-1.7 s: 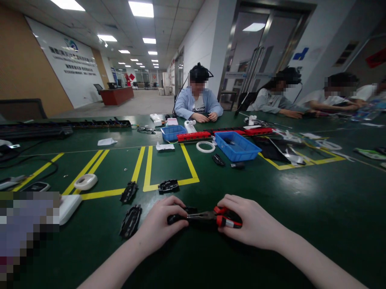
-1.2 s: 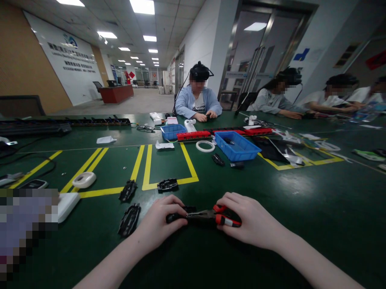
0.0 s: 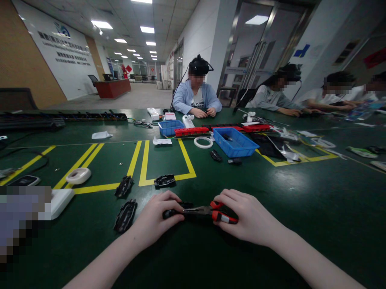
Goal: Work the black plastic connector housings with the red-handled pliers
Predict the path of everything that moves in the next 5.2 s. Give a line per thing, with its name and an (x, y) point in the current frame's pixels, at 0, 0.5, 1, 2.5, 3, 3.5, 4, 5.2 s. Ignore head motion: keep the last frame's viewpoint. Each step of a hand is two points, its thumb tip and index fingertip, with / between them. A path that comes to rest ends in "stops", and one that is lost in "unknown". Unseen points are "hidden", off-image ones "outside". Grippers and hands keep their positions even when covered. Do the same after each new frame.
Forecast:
right hand: (219, 220)/(214, 205) (218, 221)/(214, 207) (219, 219)/(215, 204) (217, 219)/(211, 206) (210, 224)/(209, 206) (210, 221)/(209, 205) (211, 220)/(210, 204) (213, 215)/(209, 197)

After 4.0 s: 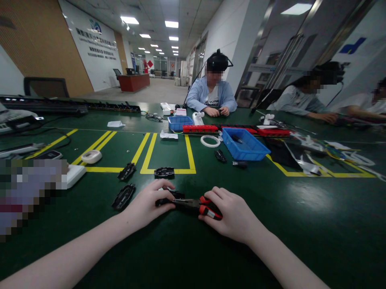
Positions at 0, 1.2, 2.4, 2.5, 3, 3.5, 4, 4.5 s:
red-handled needle-nose pliers: (203, 206) (204, 204) (212, 235) (211, 217) (209, 199) (202, 207) stops
right hand: (202, 216)/(204, 201) (204, 211)/(203, 193) (217, 243)/(215, 216) (212, 223)/(211, 200) (207, 206)/(208, 189) (201, 216)/(201, 198) (201, 218)/(201, 201) (201, 218)/(201, 201)

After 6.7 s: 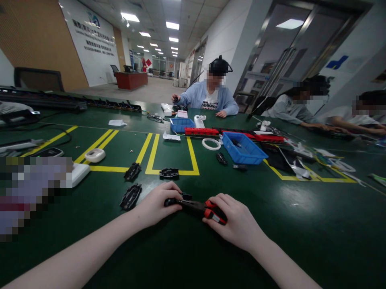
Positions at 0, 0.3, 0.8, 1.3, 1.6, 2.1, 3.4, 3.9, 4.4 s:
red-handled needle-nose pliers: (207, 210) (211, 208) (209, 207) (211, 207) (216, 198) (217, 197) (213, 192) (210, 196) (209, 200)
black plastic connector housing: (177, 200) (178, 200) (178, 200) (177, 199) (177, 199) (174, 194) (175, 191) (174, 191) (176, 194)
left hand: (180, 206)/(183, 204) (180, 207)/(184, 204) (180, 206)/(183, 203) (180, 205)/(182, 203) (180, 202)/(182, 202) (177, 198)/(181, 188) (177, 196)/(178, 193) (171, 193)/(180, 192) (177, 200)/(183, 196)
right hand: (208, 218)/(208, 204) (213, 216)/(210, 203) (208, 214)/(207, 203) (211, 216)/(209, 200) (214, 205)/(215, 192) (219, 209)/(224, 185) (215, 200)/(219, 185) (214, 204)/(215, 187) (214, 207)/(213, 189)

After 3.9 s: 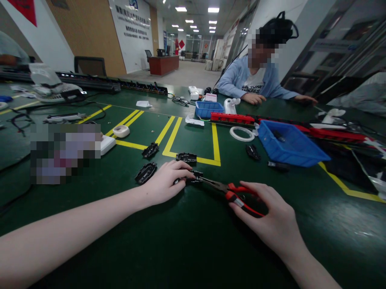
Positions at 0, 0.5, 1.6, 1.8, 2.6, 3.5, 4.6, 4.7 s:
left hand: (185, 178)/(195, 179) (191, 187)/(197, 184) (190, 188)/(198, 184) (190, 188)/(198, 185) (191, 188)/(201, 176) (191, 187)/(201, 176) (191, 188)/(195, 187) (191, 189)/(195, 187)

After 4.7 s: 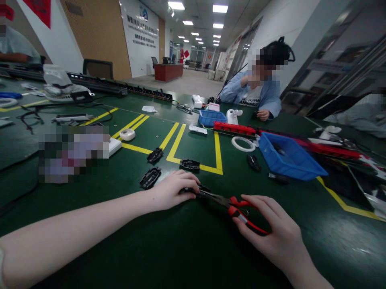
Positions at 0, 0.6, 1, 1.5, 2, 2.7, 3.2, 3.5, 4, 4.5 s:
right hand: (239, 216)/(241, 197) (237, 217)/(239, 197) (236, 218)/(237, 198) stops

